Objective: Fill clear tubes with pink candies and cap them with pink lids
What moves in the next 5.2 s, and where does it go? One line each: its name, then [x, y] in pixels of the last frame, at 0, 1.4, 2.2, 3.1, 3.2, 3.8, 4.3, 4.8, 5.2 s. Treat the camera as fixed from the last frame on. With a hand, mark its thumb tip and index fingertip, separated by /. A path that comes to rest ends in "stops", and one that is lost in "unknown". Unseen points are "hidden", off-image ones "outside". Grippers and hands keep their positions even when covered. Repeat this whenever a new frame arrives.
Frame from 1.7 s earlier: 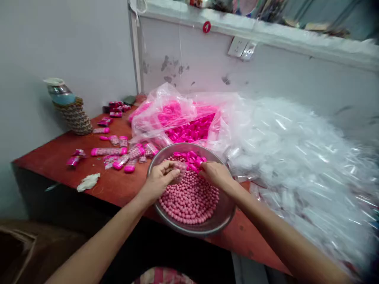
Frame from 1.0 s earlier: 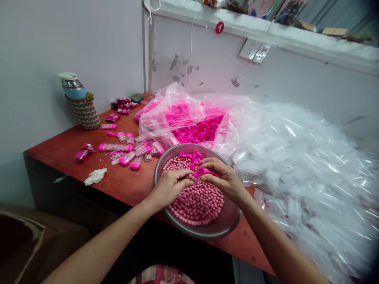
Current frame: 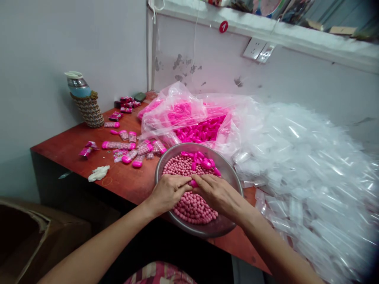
clear plastic tube: hidden hidden hidden [198, 176] [202, 180] [195, 172] [186, 165] [196, 174] [193, 184]
pink plastic lid: hidden hidden hidden hidden hidden hidden [195, 164] [204, 166] [198, 178]
right hand: [196, 188]/[190, 181] [240, 171]/[233, 167] [214, 176]/[209, 175] [202, 185]/[201, 171] [207, 187]/[202, 176] [218, 169]/[213, 164] [191, 165]/[194, 167] [207, 172]/[201, 168] [205, 188]/[195, 182]

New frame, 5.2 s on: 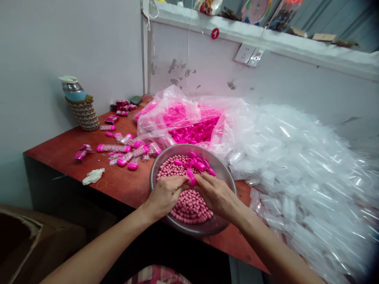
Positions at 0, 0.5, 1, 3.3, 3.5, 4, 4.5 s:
handful of clear plastic tubes: hidden hidden hidden hidden hidden [352, 260] [336, 244]
left hand: [187, 185]/[194, 185] [187, 181]/[193, 180] [186, 184]/[191, 187] [314, 210]/[304, 186] [339, 257]/[331, 223] [346, 266]/[335, 232] [331, 250]/[316, 224]
right hand: [198, 187]/[189, 182] [196, 181]/[190, 176] [193, 187]/[185, 178] [224, 268]/[219, 264] outside outside [365, 260]/[371, 257]

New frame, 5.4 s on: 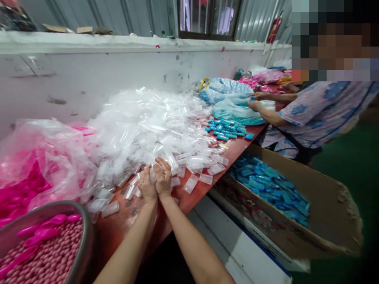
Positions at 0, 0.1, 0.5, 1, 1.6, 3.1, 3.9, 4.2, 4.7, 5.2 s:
handful of clear plastic tubes: [153, 175] [150, 174] [99, 193] outside outside stops
pink plastic lid: hidden hidden hidden hidden hidden hidden [42, 240] [39, 244] outside outside
left hand: [147, 170]/[151, 166] [146, 169]/[149, 165] [83, 188]/[93, 174] outside outside outside outside outside outside outside
right hand: [157, 165]/[156, 159] [153, 163]/[151, 158] [101, 180]/[100, 163] outside/[17, 223] outside outside [48, 233]/[54, 231] [46, 236]/[54, 233] outside outside/[8, 243]

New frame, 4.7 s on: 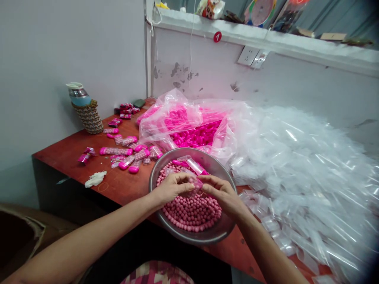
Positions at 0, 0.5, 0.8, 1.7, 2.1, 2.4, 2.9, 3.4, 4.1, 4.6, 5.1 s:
clear plastic tube: [196, 185] [205, 196] [218, 196] [198, 198] [193, 190] [199, 194] [197, 196] hidden hidden hidden hidden
pink plastic lid: [200, 184] [229, 188] [243, 191] [203, 199] [207, 185] [209, 194] [202, 192] hidden hidden hidden hidden
clear plastic tube: hidden hidden hidden hidden hidden hidden hidden hidden [180, 177] [191, 184] [206, 194]
left hand: [200, 187]/[200, 185] [204, 200]/[202, 202] [220, 199]/[221, 199] [202, 200]/[209, 201] [198, 185]/[203, 181] [203, 194]/[210, 189] [202, 194]/[210, 186] [160, 134]/[159, 124] [176, 175]/[175, 171] [197, 207]/[195, 214] [208, 202]/[206, 195]
right hand: [201, 186]/[198, 179] [231, 181]/[229, 173] [245, 185]/[241, 177] [205, 204]/[199, 195] [215, 195]/[212, 175] [219, 191]/[211, 184] [202, 187]/[193, 188] [216, 183]/[211, 180] [216, 189]/[210, 187] [238, 184]/[234, 182] [212, 183]/[206, 180]

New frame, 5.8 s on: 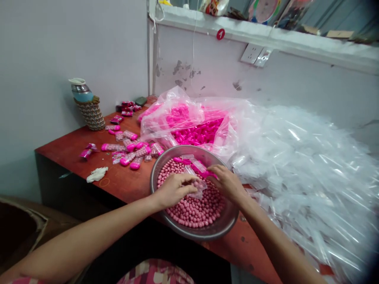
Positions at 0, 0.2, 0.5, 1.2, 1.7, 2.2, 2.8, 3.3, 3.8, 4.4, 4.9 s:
clear plastic tube: [200, 188] [199, 189] [200, 189] [215, 196] [207, 190] [200, 194] [204, 191] [198, 189] hidden hidden hidden
pink plastic lid: [208, 174] [217, 176] [215, 180] [225, 177] [215, 188] [205, 192] [210, 187] [203, 184] hidden hidden hidden
clear plastic tube: hidden hidden hidden hidden hidden hidden hidden hidden [195, 191] [199, 191] [215, 197]
left hand: [198, 190]/[205, 187] [200, 190]/[205, 187] [199, 191]/[203, 191] [215, 199]/[218, 196] [208, 192]/[213, 191] [202, 194]/[207, 194] [204, 189]/[213, 183] [200, 186]/[208, 185] [184, 155]/[186, 151] [197, 190]/[195, 191] [215, 204]/[213, 199]
right hand: [209, 176]/[206, 174] [218, 175]/[216, 168] [216, 178]/[214, 172] [228, 174]/[226, 169] [217, 193]/[212, 180] [207, 197]/[203, 192] [218, 186]/[209, 178] [203, 178]/[195, 180] [224, 178]/[219, 174] [230, 179]/[224, 178] [230, 175]/[224, 174]

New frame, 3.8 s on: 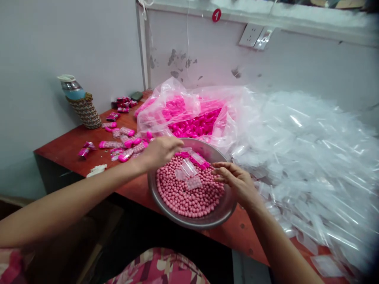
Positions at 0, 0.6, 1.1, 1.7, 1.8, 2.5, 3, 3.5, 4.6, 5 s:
clear plastic tube: [193, 183] [197, 182] [213, 188] [195, 172] [195, 173] [194, 178] [194, 182] [189, 177] hidden hidden
pink plastic lid: hidden hidden hidden [205, 163] [209, 156] [197, 171] [199, 176] [194, 167] hidden hidden
clear plastic tube: hidden hidden hidden hidden hidden hidden hidden [184, 150] [190, 151] [205, 167]
left hand: [179, 148]/[181, 144] [195, 182]/[194, 183] [213, 194]/[212, 190] [199, 178]/[197, 174] [198, 178]/[198, 176] [196, 182]/[202, 180] [198, 186]/[198, 191] [193, 173]/[194, 173] [189, 150]/[190, 152] [204, 171]/[207, 170]
right hand: [221, 168]/[216, 165] [227, 169]/[221, 169] [227, 165]/[222, 165] [208, 164]/[209, 163] [211, 162]/[212, 161] [203, 182]/[202, 179] [202, 183]/[194, 170] [189, 185]/[197, 159] [209, 173]/[206, 166] [211, 172]/[206, 167]

